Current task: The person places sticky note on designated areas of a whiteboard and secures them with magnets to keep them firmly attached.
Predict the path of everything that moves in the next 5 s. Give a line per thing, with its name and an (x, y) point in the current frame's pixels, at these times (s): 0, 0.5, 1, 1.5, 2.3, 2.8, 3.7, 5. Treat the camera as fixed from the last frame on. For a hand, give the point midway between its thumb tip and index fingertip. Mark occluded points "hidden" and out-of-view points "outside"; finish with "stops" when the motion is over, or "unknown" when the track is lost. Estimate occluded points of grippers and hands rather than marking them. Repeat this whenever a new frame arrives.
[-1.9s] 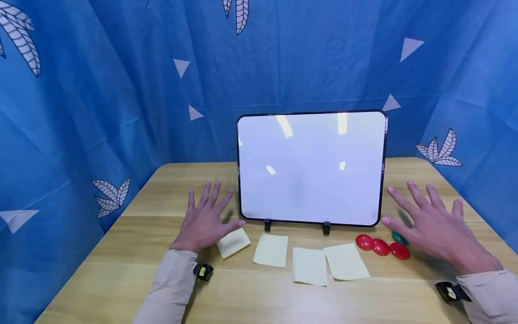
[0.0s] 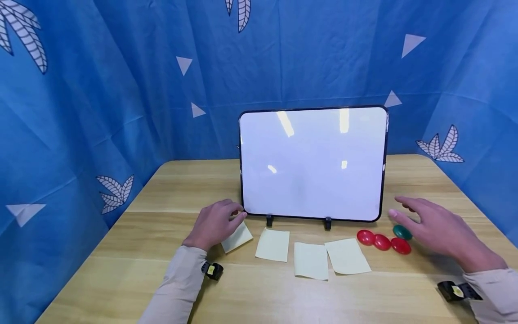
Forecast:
yellow sticky note: (236, 237) (236, 237) (236, 237) (236, 237) (236, 236) (236, 235) (235, 234) (244, 219)
left hand: (241, 216) (242, 219) (241, 221) (236, 222) (235, 226) (233, 226) (233, 221) (234, 211)
right hand: (391, 207) (390, 215) (392, 223) (395, 227) (397, 231) (396, 233) stops

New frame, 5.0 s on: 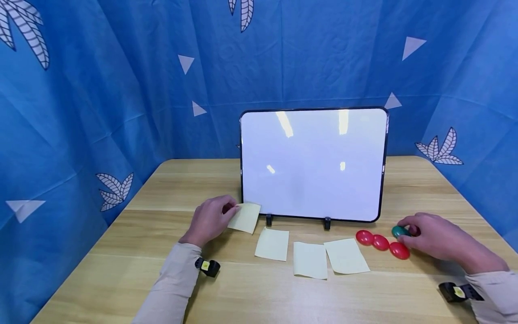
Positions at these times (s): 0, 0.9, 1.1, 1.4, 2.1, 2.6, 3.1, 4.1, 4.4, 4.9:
yellow sticky note: (244, 218) (251, 209) (252, 206) (254, 200) (259, 190) (262, 183) (261, 181) (259, 174) stops
green round magnet: (400, 232) (401, 228) (401, 227) (401, 226) (400, 225) (399, 224) (398, 223) (389, 213) (384, 209) (365, 203)
left hand: (234, 210) (239, 203) (239, 200) (241, 194) (247, 182) (250, 176) (249, 173) (248, 166) stops
right hand: (396, 236) (398, 234) (396, 232) (396, 232) (394, 230) (393, 229) (392, 228) (383, 218) (379, 215) (361, 209)

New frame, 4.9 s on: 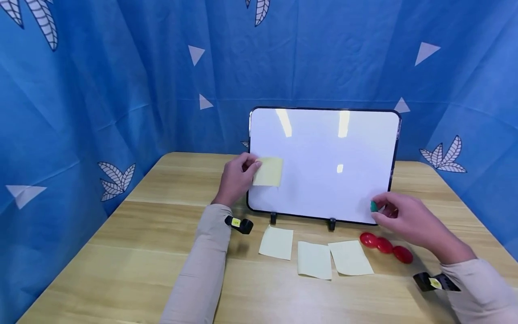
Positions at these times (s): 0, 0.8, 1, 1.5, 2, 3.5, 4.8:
green round magnet: (374, 206) (338, 193) (331, 187) (309, 177) (291, 166) (271, 157) (269, 158)
right hand: (370, 212) (334, 199) (326, 194) (304, 181) (286, 171) (266, 160) (264, 160)

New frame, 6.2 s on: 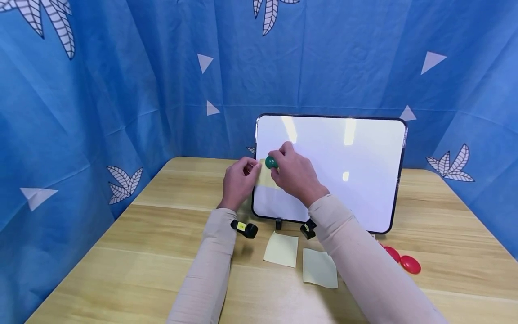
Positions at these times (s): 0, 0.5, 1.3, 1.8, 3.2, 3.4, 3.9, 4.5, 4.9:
left hand: (256, 165) (255, 166) (254, 165) (257, 166) (286, 192) (291, 199) (296, 214) (284, 225) (276, 225)
right hand: (267, 163) (273, 171) (282, 186) (291, 200) (326, 215) (331, 217) (344, 222) (360, 230) (365, 232)

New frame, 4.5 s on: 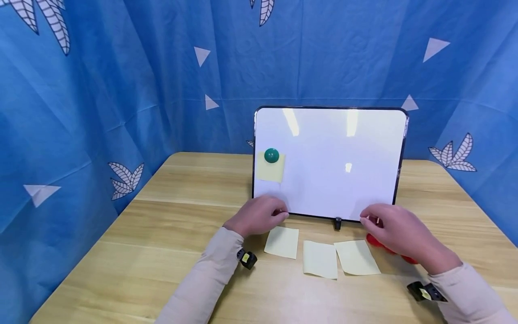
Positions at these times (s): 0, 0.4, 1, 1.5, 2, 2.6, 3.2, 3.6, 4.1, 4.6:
yellow sticky note: (282, 242) (282, 242) (282, 242) (283, 240) (287, 239) (289, 237) (291, 227) (288, 217) (289, 212) (290, 210)
left hand: (283, 218) (275, 218) (270, 223) (269, 226) (270, 228) (271, 234) (272, 228) (273, 221) (273, 215) (273, 213)
right hand: (359, 223) (365, 225) (373, 230) (373, 238) (371, 243) (369, 245) stops

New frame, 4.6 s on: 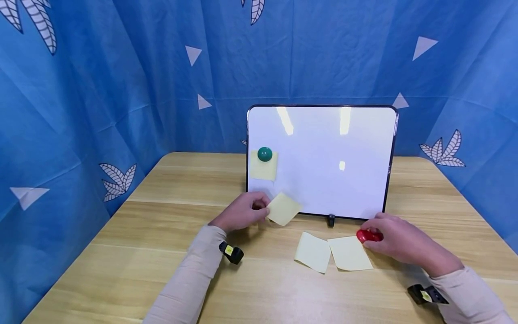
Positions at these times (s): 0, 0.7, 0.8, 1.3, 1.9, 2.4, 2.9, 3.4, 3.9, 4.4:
yellow sticky note: (283, 209) (284, 203) (283, 202) (283, 197) (282, 192) (283, 186) (289, 175) (291, 169) (291, 162) (292, 161)
left hand: (267, 211) (268, 206) (268, 205) (267, 202) (267, 197) (269, 191) (272, 184) (275, 175) (276, 169) (276, 169)

